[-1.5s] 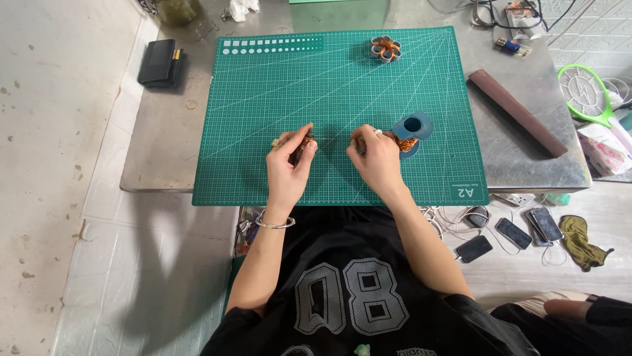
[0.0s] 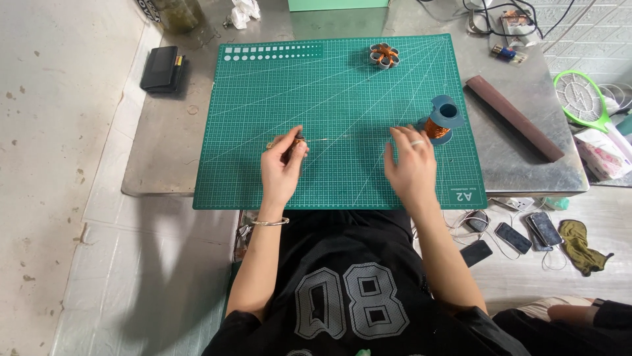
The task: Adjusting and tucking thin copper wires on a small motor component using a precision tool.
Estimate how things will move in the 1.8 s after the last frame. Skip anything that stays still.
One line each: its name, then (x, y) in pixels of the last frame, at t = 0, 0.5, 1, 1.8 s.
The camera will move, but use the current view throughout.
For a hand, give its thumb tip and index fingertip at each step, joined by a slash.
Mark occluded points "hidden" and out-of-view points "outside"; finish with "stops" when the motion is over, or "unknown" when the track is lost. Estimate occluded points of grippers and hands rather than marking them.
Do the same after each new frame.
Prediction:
small motor armature with copper windings: (295, 148) (324, 160) (323, 161) (331, 152)
left hand: (304, 145)/(302, 128) (326, 145)/(327, 131) (323, 144)/(330, 133) (326, 141)/(332, 128)
right hand: (387, 144)/(389, 130) (336, 153)/(333, 147) (338, 150)/(333, 150) (341, 148)/(335, 146)

